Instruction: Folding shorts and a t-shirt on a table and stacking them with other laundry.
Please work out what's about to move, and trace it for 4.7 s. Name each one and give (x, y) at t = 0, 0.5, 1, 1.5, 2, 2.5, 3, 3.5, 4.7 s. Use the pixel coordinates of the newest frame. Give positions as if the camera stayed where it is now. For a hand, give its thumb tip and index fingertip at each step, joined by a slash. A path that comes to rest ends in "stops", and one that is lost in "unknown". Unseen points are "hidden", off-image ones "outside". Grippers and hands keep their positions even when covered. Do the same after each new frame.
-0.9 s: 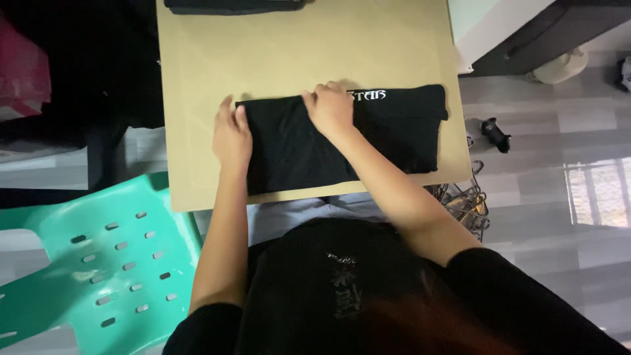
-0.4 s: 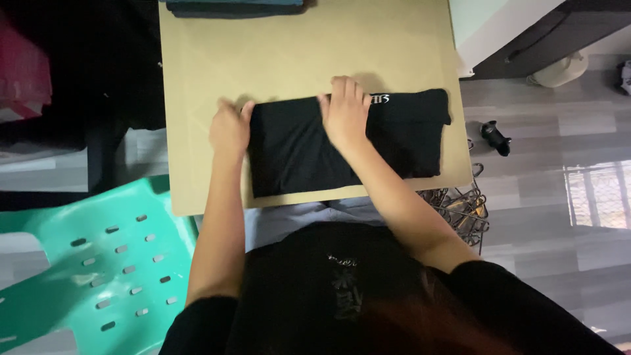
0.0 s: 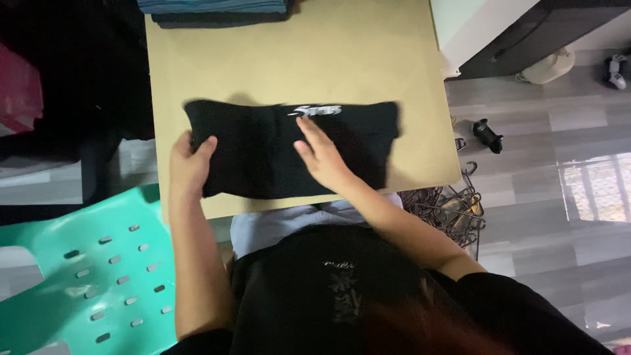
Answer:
black t-shirt with white print: (294, 151) (336, 148) (330, 90) (312, 126) (306, 120) (304, 124) (288, 128) outside outside
left hand: (220, 139)/(216, 136) (304, 141)/(280, 125) (342, 136)/(346, 114) (274, 129)/(259, 124) (258, 79)/(252, 83) (255, 109)/(247, 125) (246, 127)/(256, 115) outside (286, 98)/(268, 73)
right hand: (298, 143)/(300, 118) (364, 142)/(371, 123) (380, 79)/(344, 88) (342, 119)/(349, 105) (303, 172)/(290, 149) (336, 121)/(346, 100) (324, 100)/(322, 104) outside (331, 96)/(339, 70)

